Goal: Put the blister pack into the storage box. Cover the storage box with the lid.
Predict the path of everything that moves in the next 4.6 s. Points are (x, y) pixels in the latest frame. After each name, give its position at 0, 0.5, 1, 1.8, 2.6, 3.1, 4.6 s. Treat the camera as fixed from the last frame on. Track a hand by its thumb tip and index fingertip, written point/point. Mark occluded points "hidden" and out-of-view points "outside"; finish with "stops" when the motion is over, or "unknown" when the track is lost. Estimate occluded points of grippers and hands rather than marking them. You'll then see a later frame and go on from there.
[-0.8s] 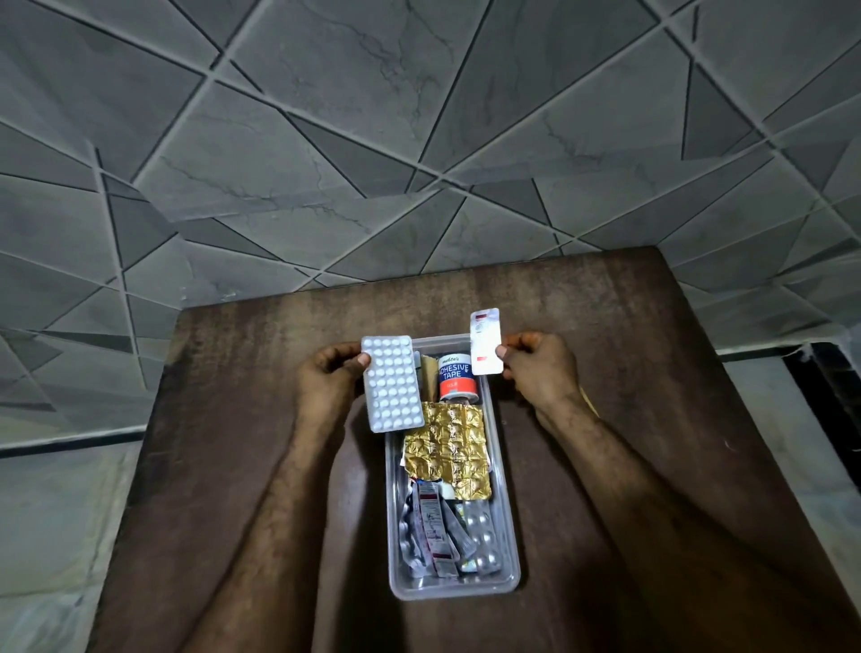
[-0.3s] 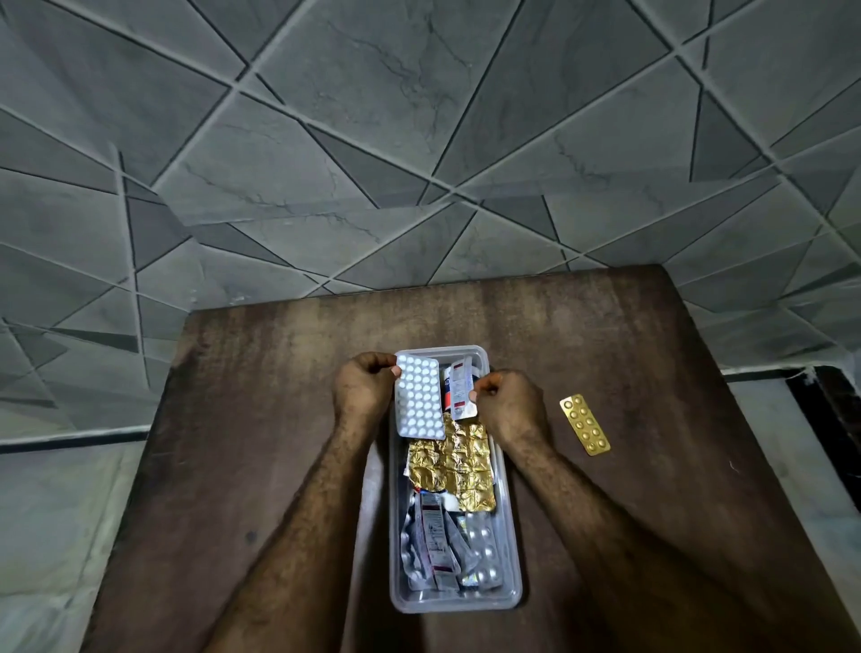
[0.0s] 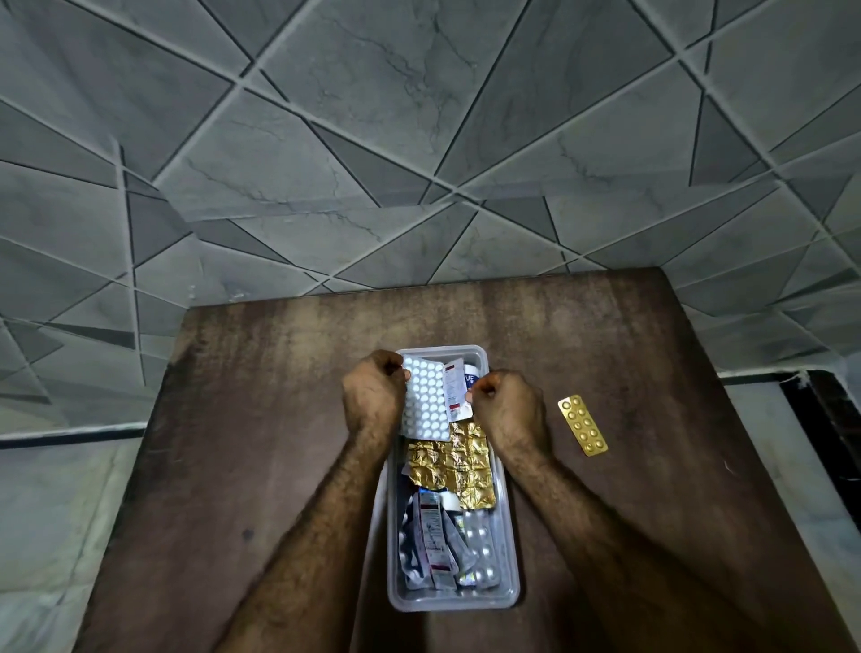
small gold blister pack: (583, 424) (564, 408) (575, 423) (548, 428) (422, 564) stops
clear plastic storage box: (451, 478) (451, 478) (451, 478) (451, 478) (451, 478) (451, 478) (428, 472)
left hand: (403, 367)/(400, 358) (404, 390)/(399, 366) (378, 440)/(373, 427) (392, 471)/(390, 465) (399, 487)/(401, 492) (400, 486)/(401, 476) (379, 490)/(385, 481)
right hand: (474, 391)/(471, 392) (556, 415)/(561, 405) (572, 448)/(587, 434) (561, 441)/(557, 436) (442, 548)/(442, 542) (517, 473)/(523, 480) (567, 456)/(565, 447)

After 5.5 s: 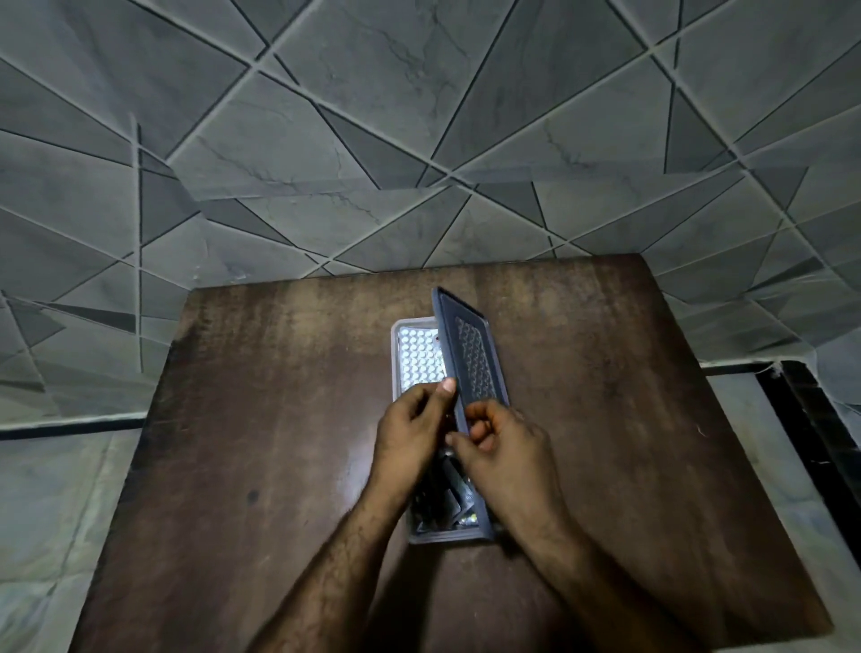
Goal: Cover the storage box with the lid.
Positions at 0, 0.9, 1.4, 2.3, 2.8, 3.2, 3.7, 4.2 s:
blue-grey plastic lid: (471, 397) (448, 424) stops
left hand: (454, 383)/(456, 408) (404, 406)/(401, 396) (404, 406)/(400, 398) (411, 373)/(405, 387) (412, 310)/(409, 325) (409, 314)/(408, 329) (408, 323)/(406, 334) (406, 361)/(403, 371)
right hand: (449, 432)/(459, 414) (493, 437)/(497, 425) (496, 432)/(501, 429) (478, 382)/(485, 393) (465, 302)/(480, 331) (459, 302)/(469, 319) (466, 310)/(472, 327) (479, 350)/(481, 367)

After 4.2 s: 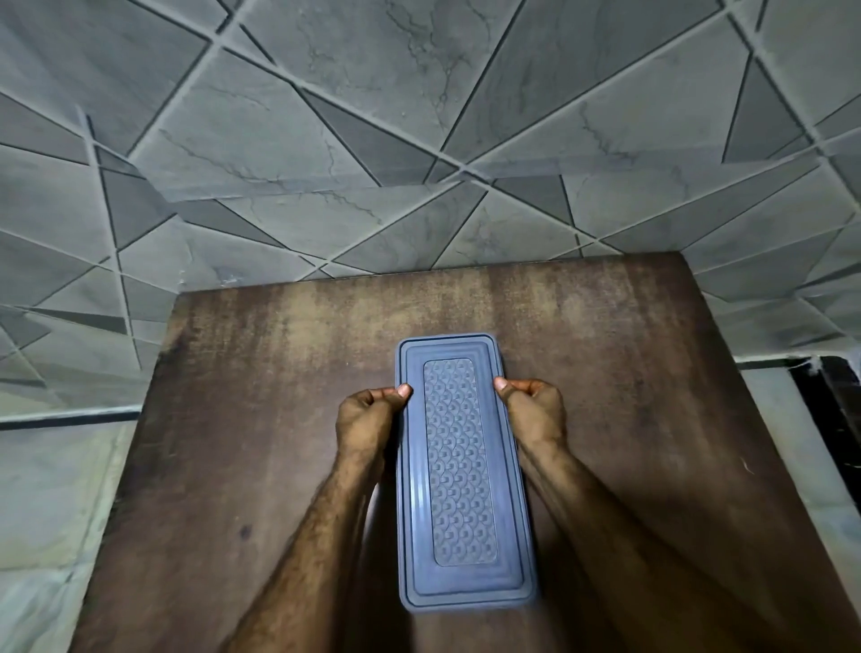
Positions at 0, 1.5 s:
left hand: (411, 388)/(408, 396) (420, 551)/(406, 543)
right hand: (495, 376)/(496, 391) (513, 533)/(521, 539)

